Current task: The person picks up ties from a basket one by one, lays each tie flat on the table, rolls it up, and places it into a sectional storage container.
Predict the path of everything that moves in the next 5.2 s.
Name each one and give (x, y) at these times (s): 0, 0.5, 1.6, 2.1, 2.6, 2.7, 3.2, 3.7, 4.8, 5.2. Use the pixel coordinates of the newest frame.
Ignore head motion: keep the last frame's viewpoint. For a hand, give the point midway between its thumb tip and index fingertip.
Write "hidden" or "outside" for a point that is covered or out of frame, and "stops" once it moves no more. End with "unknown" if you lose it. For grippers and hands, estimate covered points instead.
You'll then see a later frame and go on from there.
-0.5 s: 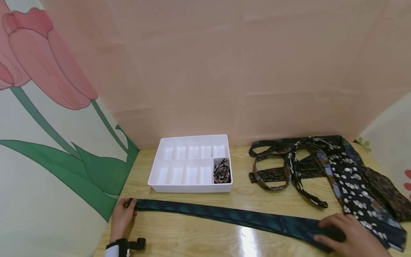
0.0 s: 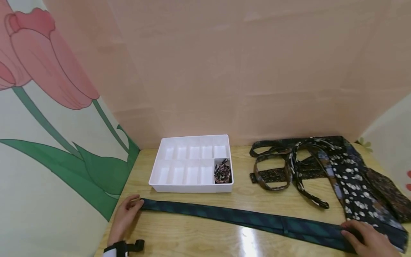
green and navy plaid tie: (247, 218) (247, 219) (250, 218) (253, 219) (254, 219) (254, 219) (257, 219) (260, 220) stops
left hand: (152, 198) (154, 202) (152, 203) (151, 203) (153, 207) (153, 208) (152, 208) (161, 206) (167, 206) (165, 204)

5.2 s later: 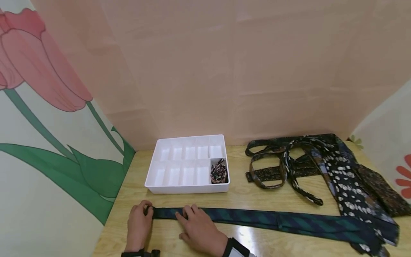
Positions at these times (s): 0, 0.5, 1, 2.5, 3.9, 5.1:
green and navy plaid tie: (257, 218) (256, 219) (256, 219) (260, 220) (262, 220) (267, 221)
left hand: (161, 206) (161, 208) (163, 208) (172, 208) (184, 217) (196, 219)
right hand: (187, 225) (187, 226) (188, 226) (177, 225) (185, 224) (198, 218)

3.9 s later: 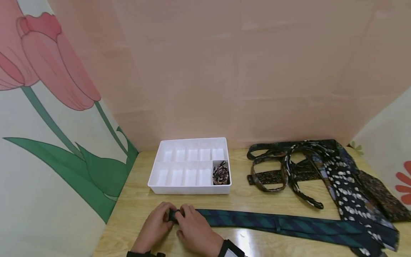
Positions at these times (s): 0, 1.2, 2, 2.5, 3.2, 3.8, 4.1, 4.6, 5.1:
left hand: (185, 217) (198, 219) (204, 221) (200, 221) (197, 218) (201, 223) (205, 224) (207, 224) (208, 224)
right hand: (187, 223) (199, 219) (204, 221) (210, 222) (215, 221) (202, 220) (206, 223) (209, 224) (211, 224)

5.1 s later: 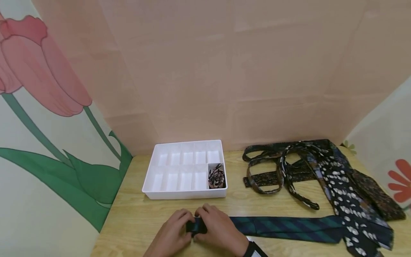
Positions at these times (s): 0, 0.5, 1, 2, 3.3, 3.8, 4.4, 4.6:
green and navy plaid tie: (263, 226) (260, 226) (259, 226) (259, 226) (251, 225) (248, 225) (245, 224) (244, 224)
left hand: (205, 229) (204, 229) (202, 226) (209, 228) (215, 231) stops
right hand: (207, 228) (211, 230) (214, 225) (210, 228) (213, 230) stops

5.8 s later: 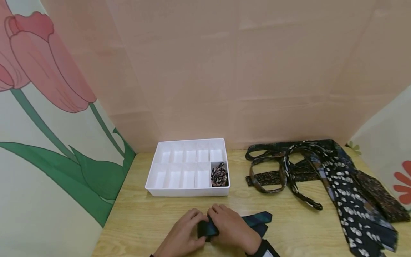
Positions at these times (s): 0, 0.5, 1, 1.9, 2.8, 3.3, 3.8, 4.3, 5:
green and navy plaid tie: (209, 228) (208, 229) (206, 229) (209, 229) (210, 229) (210, 227) (209, 223) (216, 227) (219, 216)
left hand: (218, 229) (218, 231) (219, 229) (220, 230) (221, 229) (220, 228) (220, 217) (227, 228) (231, 216)
right hand: (218, 229) (216, 231) (217, 229) (220, 231) (221, 230) (221, 229) (223, 228) (226, 231) (231, 220)

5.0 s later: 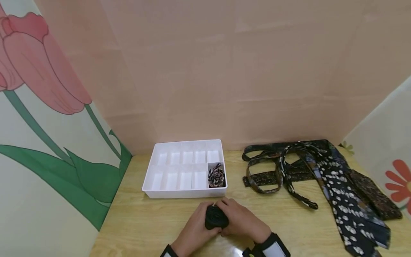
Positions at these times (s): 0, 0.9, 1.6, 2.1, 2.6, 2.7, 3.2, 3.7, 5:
green and navy plaid tie: (216, 217) (217, 216) (195, 185) (198, 168) (199, 169) (199, 169) (200, 171) (200, 173) (200, 176)
brown and blue patterned tie: (263, 158) (263, 158) (263, 158) (263, 158) (263, 158) (263, 158) (263, 158) (263, 158) (268, 167)
left hand: (228, 216) (231, 217) (207, 184) (209, 168) (209, 169) (209, 170) (212, 170) (211, 173) (250, 183)
right hand: (228, 221) (228, 220) (225, 211) (225, 212) (226, 213) (226, 213) (226, 214) (226, 215) (256, 184)

